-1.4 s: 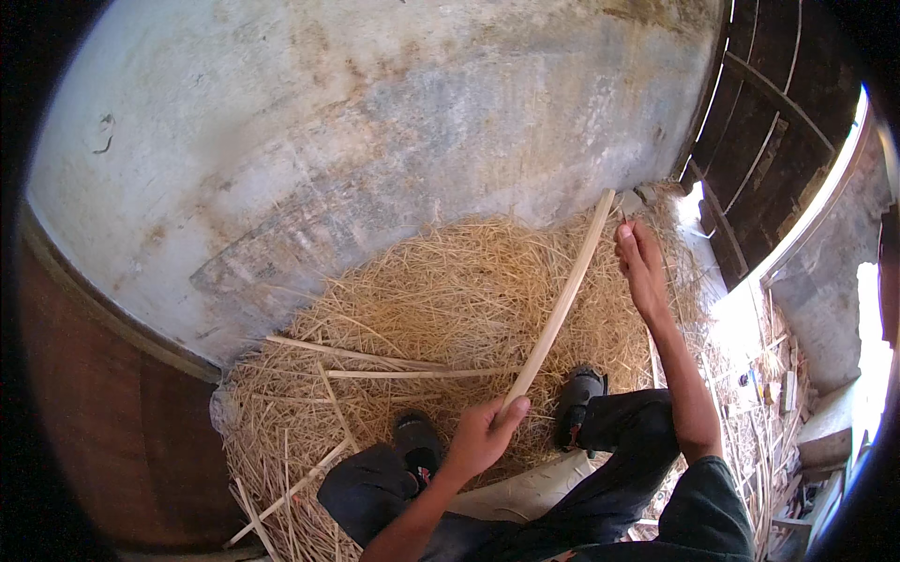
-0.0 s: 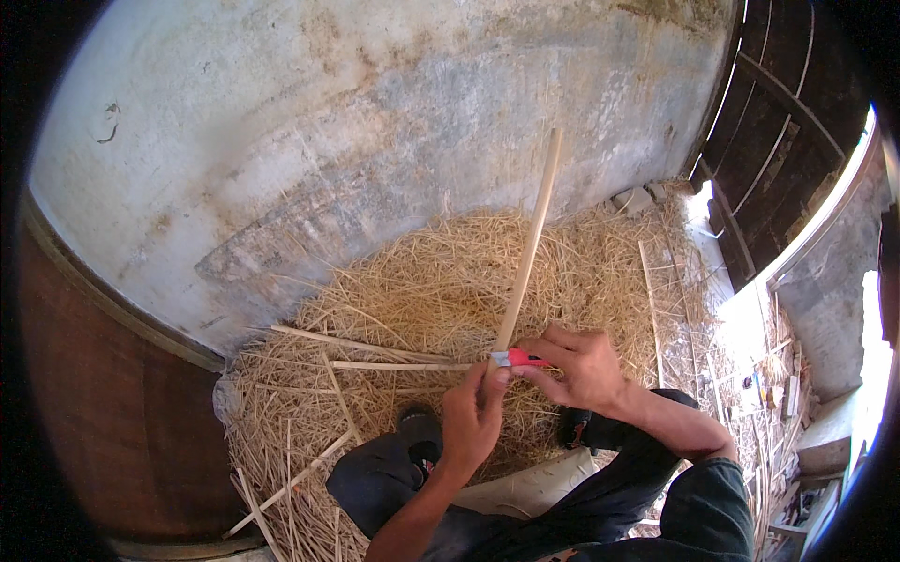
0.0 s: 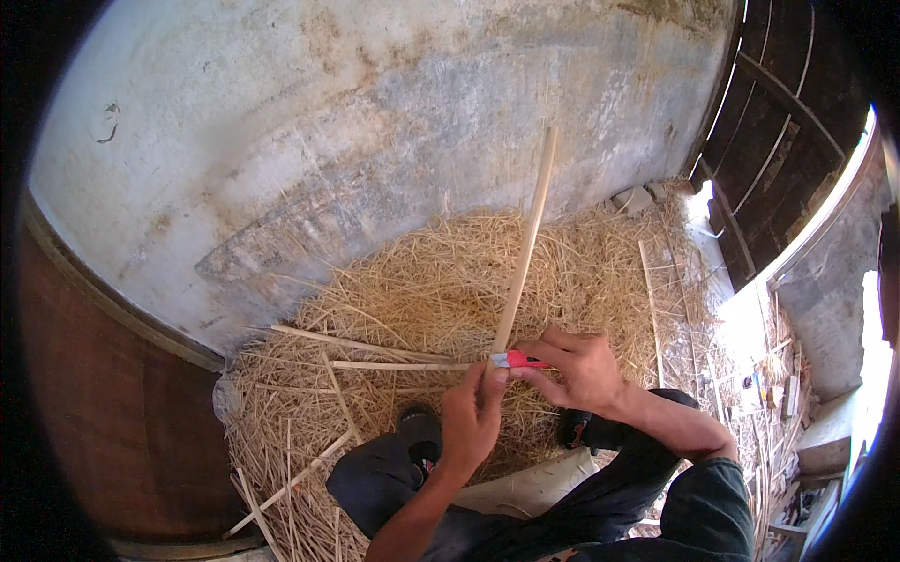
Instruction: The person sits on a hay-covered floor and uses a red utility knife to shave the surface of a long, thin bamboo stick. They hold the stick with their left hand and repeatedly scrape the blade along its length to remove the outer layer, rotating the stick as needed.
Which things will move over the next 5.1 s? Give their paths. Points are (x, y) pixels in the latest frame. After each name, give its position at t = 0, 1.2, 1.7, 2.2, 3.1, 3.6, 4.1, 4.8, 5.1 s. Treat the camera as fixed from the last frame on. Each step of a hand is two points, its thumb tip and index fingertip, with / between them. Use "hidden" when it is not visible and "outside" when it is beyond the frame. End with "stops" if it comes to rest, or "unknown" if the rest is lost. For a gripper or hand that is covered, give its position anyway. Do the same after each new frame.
long bamboo stick: (520, 275) (509, 266) (509, 259) (543, 289) (520, 275) (522, 274) (522, 271) (522, 267) (536, 293)
red utility knife: (526, 360) (520, 363) (519, 361) (587, 276) (526, 359) (528, 352) (532, 345) (536, 334) (580, 283)
left hand: (503, 370)/(500, 368) (498, 367)/(491, 375) (497, 367)/(491, 369) (516, 385)/(510, 386) (506, 370)/(497, 371) (503, 369)/(495, 371) (502, 371)/(494, 372) (503, 371)/(497, 375) (510, 383)/(503, 387)
right hand: (524, 371)/(521, 350) (515, 375)/(511, 354) (516, 373)/(512, 351) (570, 283)/(573, 267) (519, 372)/(517, 353) (522, 364)/(521, 343) (526, 358)/(527, 337) (534, 339)/(536, 320) (565, 287)/(574, 269)

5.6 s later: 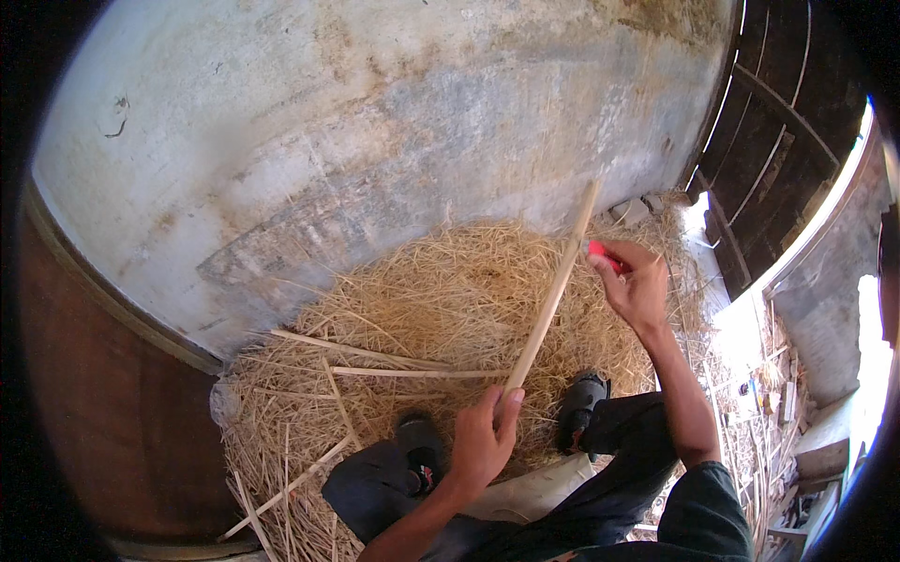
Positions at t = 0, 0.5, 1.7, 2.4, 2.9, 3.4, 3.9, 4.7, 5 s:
long bamboo stick: (548, 309) (575, 325) (521, 273) (535, 284) (547, 326) (538, 317) (547, 278) (529, 265) (523, 270)
red utility knife: (606, 256) (659, 211) (525, 353) (558, 309) (611, 246) (602, 323) (596, 280) (537, 356) (526, 359)
left hand: (520, 395)/(510, 404) (528, 409)/(519, 413) (506, 367)/(496, 375) (511, 377)/(501, 387) (515, 411)/(504, 419) (501, 404)/(495, 409) (515, 374)/(516, 383) (520, 366)/(515, 365) (510, 364)/(506, 369)
right hand: (595, 254)/(603, 244) (646, 216)/(654, 216) (525, 363)/(524, 344) (548, 322)/(554, 304) (608, 243)/(611, 235) (597, 324)/(605, 316) (568, 291)/(563, 281) (533, 367)/(532, 347) (526, 373)/(523, 351)

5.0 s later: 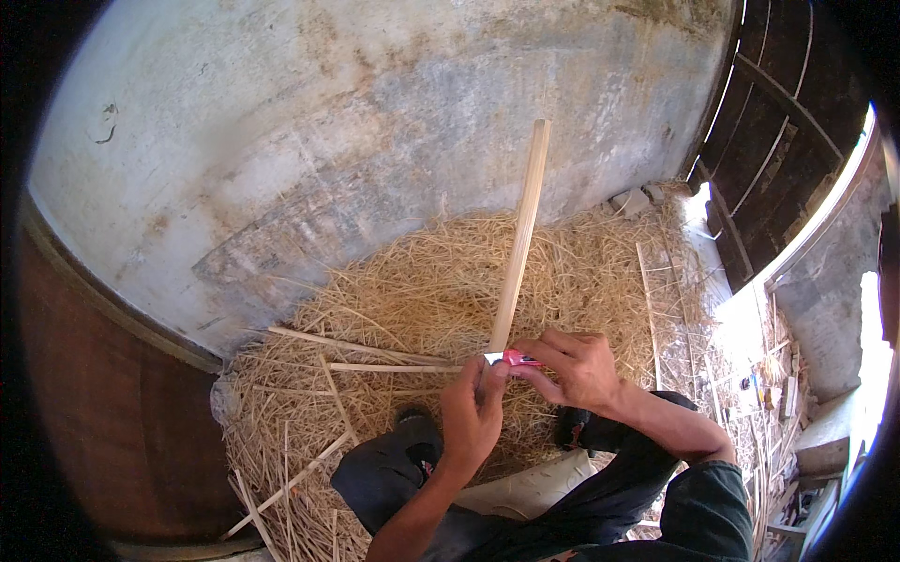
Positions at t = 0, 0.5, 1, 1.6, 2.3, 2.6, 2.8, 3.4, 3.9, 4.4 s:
long bamboo stick: (516, 267) (522, 273) (534, 288) (559, 329) (483, 274) (520, 269) (539, 274) (565, 301) (577, 299) (543, 265)
red utility knife: (520, 360) (534, 336) (564, 296) (630, 213) (593, 251) (590, 274) (582, 297) (596, 323) (620, 309) (534, 364)
left hand: (503, 365)/(500, 369) (505, 368)/(498, 376) (509, 382)/(502, 390) (512, 418)/(506, 425) (485, 362)/(496, 368) (513, 354)/(523, 357) (523, 359)/(533, 367) (542, 378)/(540, 392) (528, 386)/(520, 392) (508, 375)/(500, 383)
right hand: (520, 374)/(517, 351) (533, 349)/(533, 329) (552, 308)/(557, 291) (623, 217)/(629, 214) (591, 255)/(588, 255) (567, 268)/(572, 253) (543, 303)/(570, 280) (557, 326)/(587, 305) (601, 301)/(603, 302) (526, 378)/(529, 359)

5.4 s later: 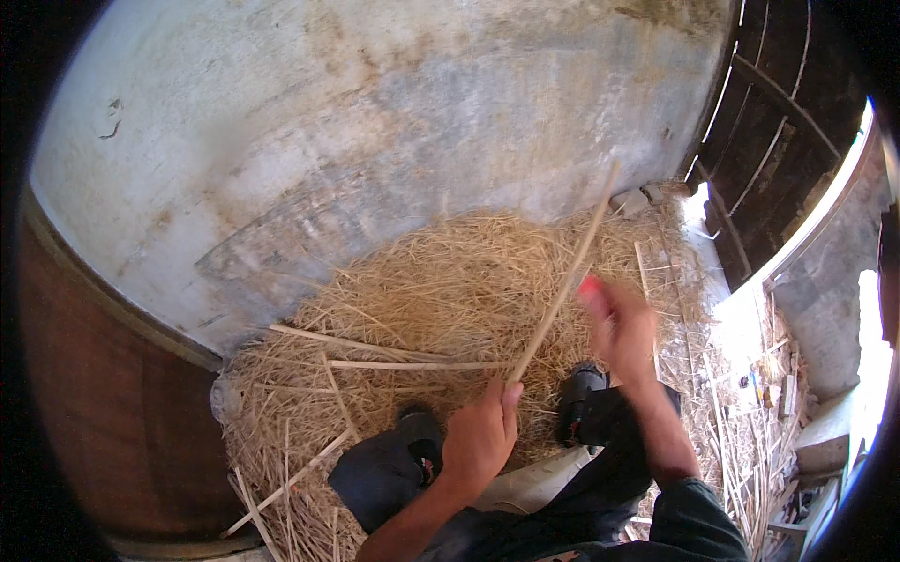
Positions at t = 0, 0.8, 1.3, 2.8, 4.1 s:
long bamboo stick: (558, 299) (538, 278) (554, 304) (542, 270) (570, 307)
red utility knife: (592, 291) (522, 369) (577, 308) (545, 353) (637, 279)
left hand: (516, 386)/(501, 398) (502, 381)/(492, 387) (514, 391)/(499, 403) (520, 373)/(508, 373) (522, 396)/(512, 398)
right hand: (580, 310)/(586, 296) (517, 378)/(519, 361) (569, 313)/(574, 298) (539, 367)/(538, 344) (622, 277)/(626, 272)

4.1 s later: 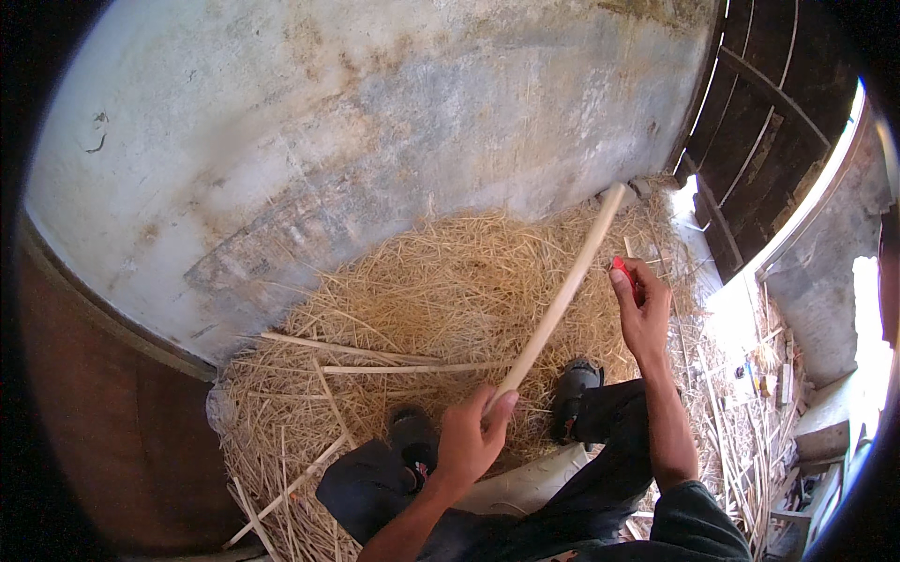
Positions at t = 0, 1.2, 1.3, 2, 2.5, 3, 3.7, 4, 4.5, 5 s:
long bamboo stick: (558, 306) (497, 262) (496, 262) (509, 260) (513, 269) (522, 273) (559, 314) (559, 313) (545, 326) (530, 321)
red utility knife: (626, 277) (555, 322) (553, 323) (517, 366) (516, 366) (525, 358) (619, 277) (616, 278) (579, 313) (562, 324)
left hand: (512, 397)/(503, 399) (476, 366)/(480, 364) (477, 363)/(482, 365) (501, 372)/(494, 370) (502, 370)/(495, 371) (503, 370)/(494, 379) (520, 395)/(506, 400) (515, 392)/(506, 385) (521, 385)/(513, 384) (507, 375)/(501, 394)
right hand: (610, 275)/(614, 269) (550, 331)/(550, 298) (548, 331)/(549, 300) (512, 380)/(513, 355) (512, 380)/(514, 357) (518, 373)/(521, 350) (606, 275)/(613, 262) (599, 282)/(606, 264) (550, 321)/(551, 312) (550, 333)/(554, 305)

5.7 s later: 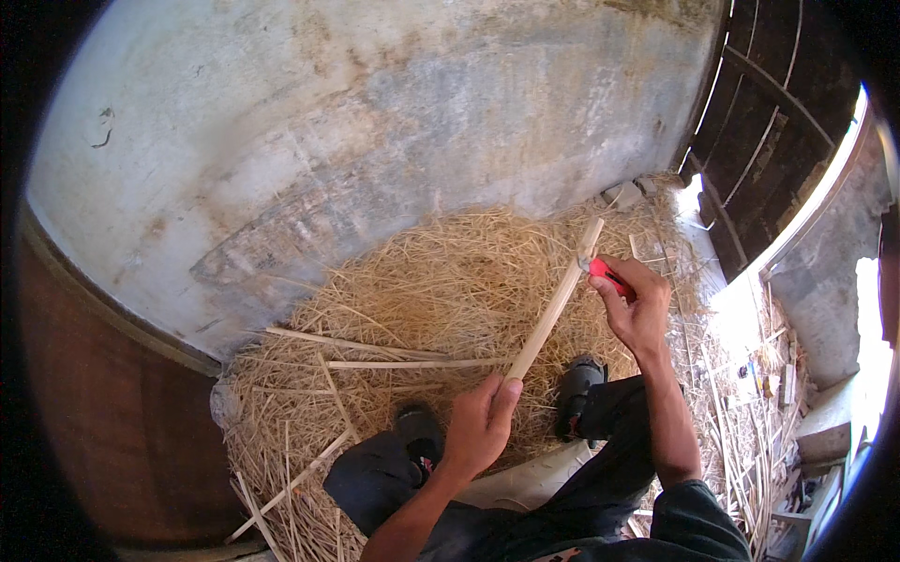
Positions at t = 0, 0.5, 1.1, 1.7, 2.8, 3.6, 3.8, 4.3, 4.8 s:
long bamboo stick: (544, 326) (538, 330) (525, 309) (522, 306) (520, 332) (512, 310) (516, 312) (524, 331) (517, 337)
red utility knife: (607, 275) (623, 271) (545, 335) (535, 343) (603, 293) (522, 351) (532, 343) (568, 305) (617, 257)
left hand: (516, 382)/(504, 404) (506, 384)/(499, 397) (511, 367)/(499, 373) (509, 363)/(501, 368) (495, 395)/(493, 407) (501, 369)/(493, 374) (503, 370)/(494, 380) (504, 390)/(496, 398) (492, 401)/(489, 414)
right hand: (591, 283)/(597, 265) (623, 267)/(628, 263) (541, 346)/(543, 324) (528, 358)/(531, 335) (600, 284)/(610, 283) (519, 365)/(520, 344) (524, 357)/(527, 336) (556, 310)/(559, 293) (611, 254)/(617, 249)

